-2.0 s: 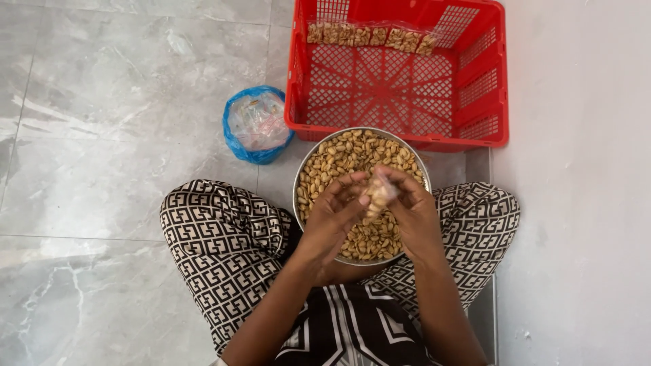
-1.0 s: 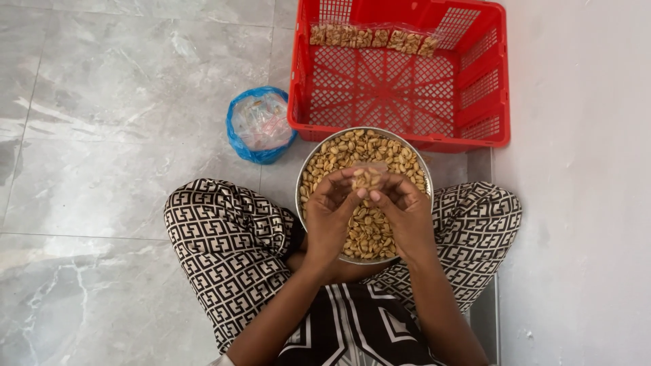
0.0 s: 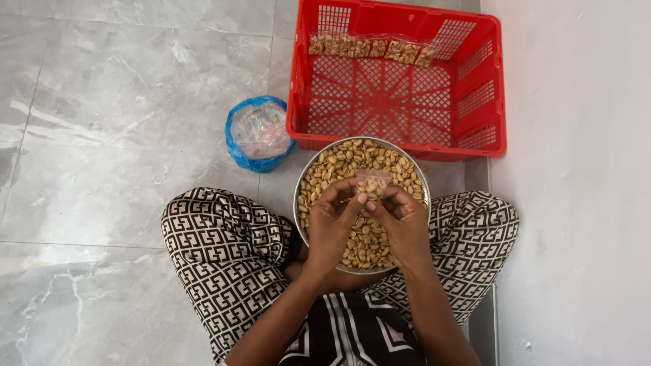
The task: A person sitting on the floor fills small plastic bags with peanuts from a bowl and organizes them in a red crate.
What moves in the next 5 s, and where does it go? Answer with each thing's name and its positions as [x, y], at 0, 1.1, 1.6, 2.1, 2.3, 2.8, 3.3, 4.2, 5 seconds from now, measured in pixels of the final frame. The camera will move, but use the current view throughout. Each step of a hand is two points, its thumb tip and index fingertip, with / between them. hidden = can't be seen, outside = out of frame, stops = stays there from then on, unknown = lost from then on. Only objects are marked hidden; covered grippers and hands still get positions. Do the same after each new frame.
small clear bag filled with peanuts: [372, 186] [386, 126] outside [428, 21] outside outside outside [404, 156] [404, 156]
left hand: [366, 194]/[364, 179] [383, 190]/[379, 185] [191, 160]/[194, 155] [152, 223]/[149, 227] [152, 224]/[151, 228] [154, 230]/[154, 234] [153, 231]/[153, 234] [181, 206]/[175, 202] [287, 160]/[276, 153]
right hand: [366, 200]/[367, 197] [388, 155]/[385, 166] [425, 97]/[422, 99] [430, 65]/[426, 65] [435, 44]/[436, 42] [446, 18]/[442, 19] [445, 15]/[446, 9] [438, 135]/[435, 114] [451, 204]/[446, 191]

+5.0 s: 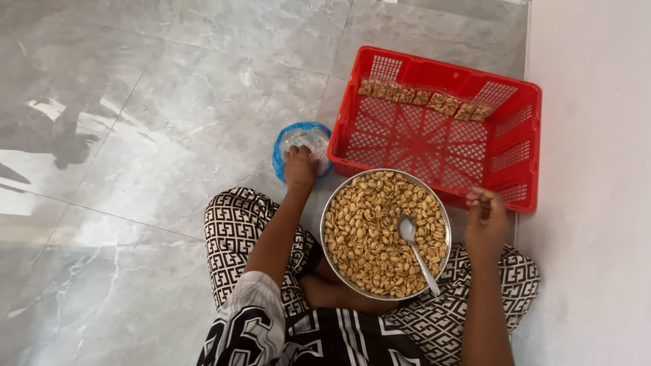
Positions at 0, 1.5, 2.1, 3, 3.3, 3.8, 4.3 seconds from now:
small empty clear plastic bag: hidden [371, 193] [356, 202] [373, 202] [378, 201] [378, 213] [381, 211]
left hand: [317, 162]/[308, 155] [357, 208]/[354, 206] [340, 198]/[345, 200] [366, 193]/[368, 190] [343, 185]/[339, 185] [386, 228]/[392, 196] [387, 219]/[389, 193]
right hand: [478, 203]/[474, 190] [357, 214]/[362, 202] [374, 209]/[367, 214] [388, 206]/[379, 208] [399, 205]/[392, 207] [392, 212]/[393, 202] [384, 214]/[381, 210]

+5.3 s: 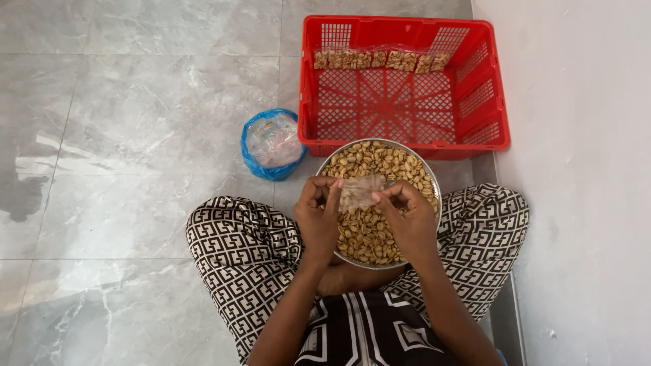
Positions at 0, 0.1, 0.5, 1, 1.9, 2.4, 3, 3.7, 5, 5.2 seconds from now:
small empty clear plastic bag: [359, 192] [361, 191] [358, 194] [363, 185] [372, 199] [371, 198] [374, 199] [371, 187] stops
left hand: [339, 181]/[340, 183] [341, 182]/[343, 184] [342, 183]/[343, 186] [362, 188]/[340, 166] [382, 211]/[379, 175] [380, 209]/[380, 177] [382, 211]/[384, 186] [352, 177]/[363, 173] [383, 199]/[387, 170] [383, 198]/[386, 169]
right hand: [377, 194]/[378, 201] [378, 193]/[381, 199] [374, 196]/[370, 196] [383, 190]/[381, 191] [382, 194]/[369, 192] [380, 197]/[369, 195] [380, 203]/[385, 203] [388, 187]/[381, 190] stops

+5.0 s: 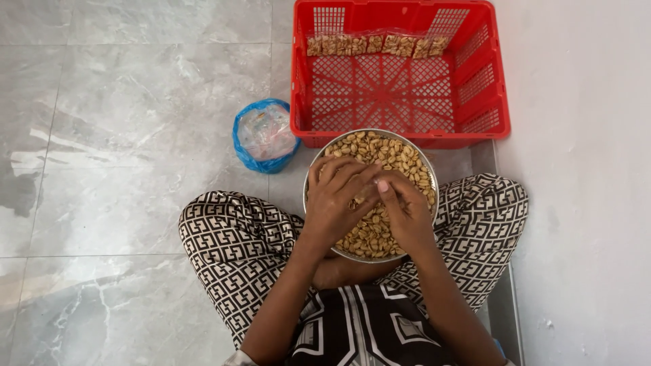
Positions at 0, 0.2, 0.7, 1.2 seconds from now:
small empty clear plastic bag: [370, 185] [371, 185] [365, 183] [352, 184]
left hand: [379, 193]/[382, 164] [379, 192]/[381, 163] [375, 192]/[372, 160] [367, 199]/[355, 167]
right hand: [382, 178]/[367, 184] [385, 181]/[362, 193] [413, 174]/[395, 173] [417, 231]/[424, 213]

